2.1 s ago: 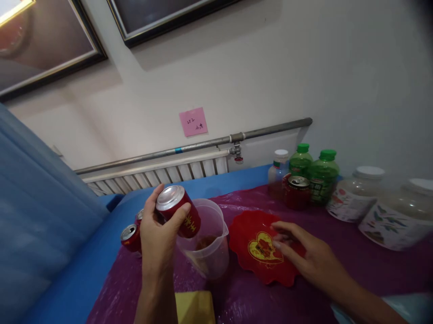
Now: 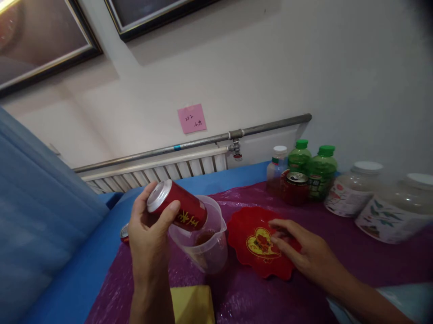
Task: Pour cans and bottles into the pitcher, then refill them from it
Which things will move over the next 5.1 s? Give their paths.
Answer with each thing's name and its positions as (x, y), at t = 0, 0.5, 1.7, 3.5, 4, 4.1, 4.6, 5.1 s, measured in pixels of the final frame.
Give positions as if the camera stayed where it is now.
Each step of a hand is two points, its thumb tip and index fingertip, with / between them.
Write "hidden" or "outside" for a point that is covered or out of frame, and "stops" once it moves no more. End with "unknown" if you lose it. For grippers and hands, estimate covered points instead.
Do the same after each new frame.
red can with silver rim: (178, 206) (176, 205) (142, 267) hidden (125, 279) stops
red can with black rim: (295, 187) (295, 187) (295, 187) (297, 189) (279, 257) (259, 311) (157, 239) (181, 217)
left hand: (175, 198)/(152, 182) (172, 195)/(150, 182) (146, 281)/(136, 248) unknown
right hand: (273, 234)/(267, 226) (274, 234)/(268, 227) (273, 237)/(266, 231) (295, 190)/(294, 185) (290, 252)/(282, 227) (270, 298)/(257, 268) (290, 275)/(272, 215) (311, 241)/(303, 201)

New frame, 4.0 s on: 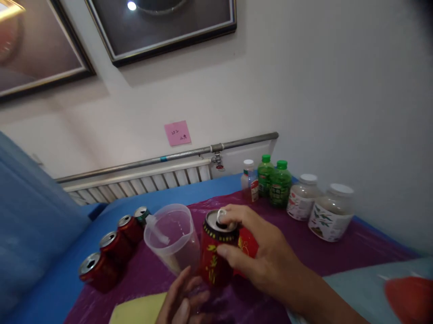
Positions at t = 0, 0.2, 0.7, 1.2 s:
red can with black rim: (219, 248) (196, 288) (129, 242) (152, 222)
right hand: (225, 243)/(219, 225) (205, 278)/(196, 255) (214, 256)/(207, 215) (232, 232)/(226, 205)

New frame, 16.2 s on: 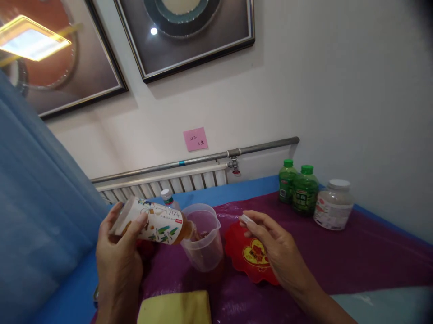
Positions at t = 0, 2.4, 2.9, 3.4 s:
bottle with green leaf label: (154, 222) hidden hidden (168, 294)
white cap of leaf label bottle: (248, 221) (237, 251) (234, 257) (158, 248)
right hand: (246, 219)/(242, 215) (244, 262)/(231, 242) (240, 267)/(229, 253) (244, 259)/(233, 231)

